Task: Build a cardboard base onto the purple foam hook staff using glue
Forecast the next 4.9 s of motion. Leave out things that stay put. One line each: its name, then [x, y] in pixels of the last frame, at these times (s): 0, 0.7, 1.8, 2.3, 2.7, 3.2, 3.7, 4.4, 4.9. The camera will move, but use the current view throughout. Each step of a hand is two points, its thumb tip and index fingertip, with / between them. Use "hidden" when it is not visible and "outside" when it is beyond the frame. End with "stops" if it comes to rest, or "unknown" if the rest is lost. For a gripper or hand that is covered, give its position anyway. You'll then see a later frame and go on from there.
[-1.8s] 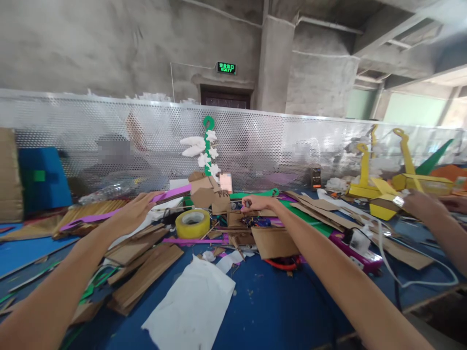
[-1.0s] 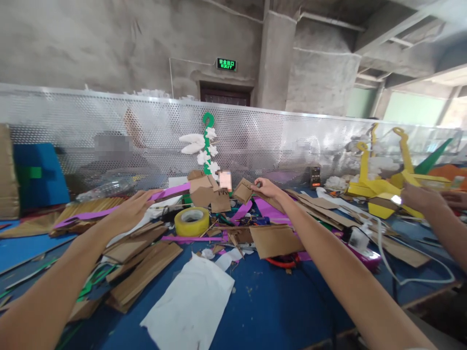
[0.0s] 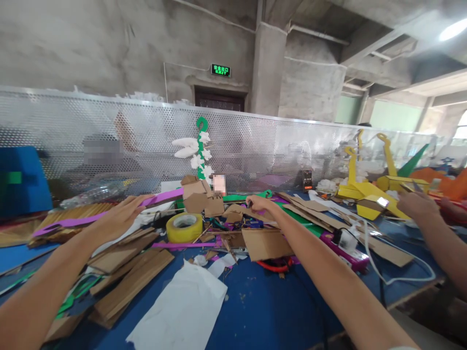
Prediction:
purple foam hook staff with cardboard base: [136, 205] [136, 205] [143, 213] [142, 212] [138, 208] [139, 209] [139, 208] [135, 204] [141, 208]
square cardboard sheet: [266, 244] [266, 244] [263, 250] [259, 245] [208, 279] stops
gray utility knife: [250, 202] hidden [251, 233] [254, 220] [246, 218] [252, 222] [268, 201] [265, 227] [264, 219]
left hand: [144, 207]/[151, 197] [145, 207]/[152, 198] [152, 215]/[159, 206] [150, 213]/[158, 204] [149, 209]/[155, 201] [149, 211]/[156, 202] [150, 210]/[157, 201] [142, 205]/[151, 196] [147, 212]/[158, 202]
right hand: [245, 209]/[245, 205] [246, 205]/[247, 200] [251, 253]/[248, 235] [242, 236]/[248, 226] [237, 230]/[241, 219] [249, 236]/[249, 224] [261, 212]/[263, 203] [267, 239]/[264, 229] [260, 229]/[262, 222]

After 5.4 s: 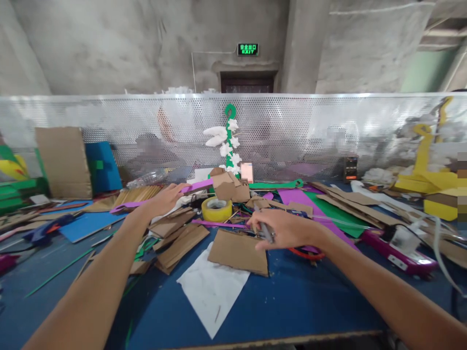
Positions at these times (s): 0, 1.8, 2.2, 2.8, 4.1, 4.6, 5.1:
square cardboard sheet: [239, 252] hidden [256, 263] stops
gray utility knife: [266, 231] hidden [215, 246] [204, 216] [297, 204] [302, 204] [270, 216]
white tissue sheet: [213, 290] hidden [228, 291] stops

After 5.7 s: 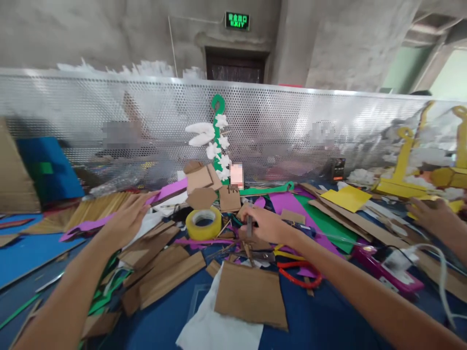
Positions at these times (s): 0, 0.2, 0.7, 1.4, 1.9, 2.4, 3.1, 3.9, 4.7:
purple foam hook staff with cardboard base: [146, 202] [143, 202] [139, 194] [162, 210] [173, 216] [174, 218] [174, 220] [168, 222] [168, 222]
square cardboard sheet: [251, 296] [251, 296] [251, 296] [251, 296] [251, 296] [251, 296] [261, 285] [253, 219] [234, 223]
gray utility knife: [250, 227] [220, 231] [229, 219] [273, 224] [276, 239] [271, 262] [285, 256] [275, 214] [257, 220]
yellow tape roll: [204, 224] [203, 225] [212, 213] [199, 227] stops
clear plastic set square: [198, 301] [198, 301] [198, 301] [198, 301] [198, 301] [198, 301] [198, 301] [207, 292] [207, 223]
white tissue sheet: [217, 326] [217, 326] [217, 326] [217, 326] [217, 326] [217, 326] [217, 326] [227, 310] [225, 322]
left hand: [149, 206]/[157, 193] [146, 206]/[154, 192] [139, 200]/[145, 185] [166, 215]/[176, 204] [175, 220]/[187, 212] [177, 223]/[186, 214] [181, 224]/[187, 212] [199, 318]/[204, 291] [208, 215]/[203, 216]
right hand: [243, 229]/[242, 224] [217, 235]/[208, 224] [223, 222]/[214, 214] [262, 226]/[253, 223] [265, 247]/[263, 244] [266, 269]/[265, 267] [273, 272]/[280, 253] [260, 217]/[273, 215] [243, 225]/[254, 219]

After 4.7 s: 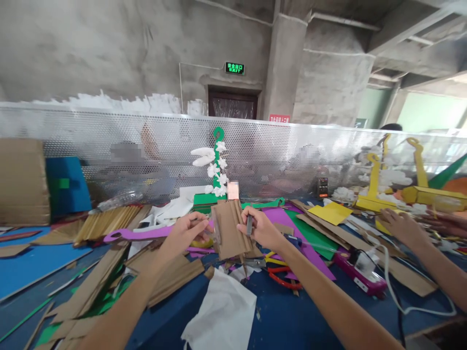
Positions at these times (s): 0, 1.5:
square cardboard sheet: [231, 229] [234, 242]
gray utility knife: [250, 226] [247, 235]
right hand: [239, 229]/[247, 224] [232, 232]/[244, 234]

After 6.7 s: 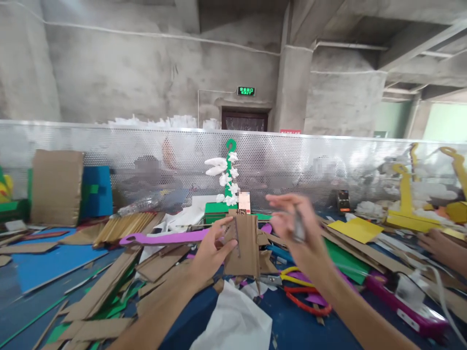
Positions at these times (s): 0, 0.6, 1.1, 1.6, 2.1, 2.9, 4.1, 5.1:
square cardboard sheet: [242, 245] [248, 253] [247, 258] stops
gray utility knife: [298, 226] [277, 239] [274, 244] stops
clear plastic set square: [231, 238] [236, 240] [241, 244] [242, 246] [241, 246] [242, 245] [242, 245] hidden
left hand: [237, 241]/[233, 220] [239, 242]/[234, 223] [243, 247]/[240, 233] [246, 250]/[247, 229] stops
right hand: [269, 219]/[270, 204] [253, 235]/[252, 227] [251, 240]/[250, 234] [249, 239]/[252, 238] [251, 241]/[252, 236] [250, 239]/[252, 239] [251, 240]/[252, 235] [251, 240]/[250, 235]

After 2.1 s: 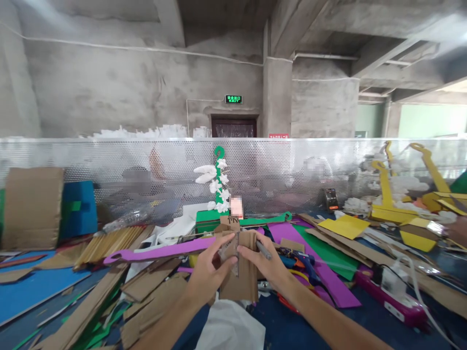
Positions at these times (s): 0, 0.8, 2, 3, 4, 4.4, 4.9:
gray utility knife: [263, 250] [263, 250] [264, 250] [262, 250] [258, 241] [256, 243] [252, 248]
right hand: [240, 248]/[241, 243] [238, 246]/[242, 245] [239, 247]/[241, 242] [240, 247]/[240, 242] [248, 240]/[243, 236] [247, 242]/[239, 236] [244, 250]/[237, 245]

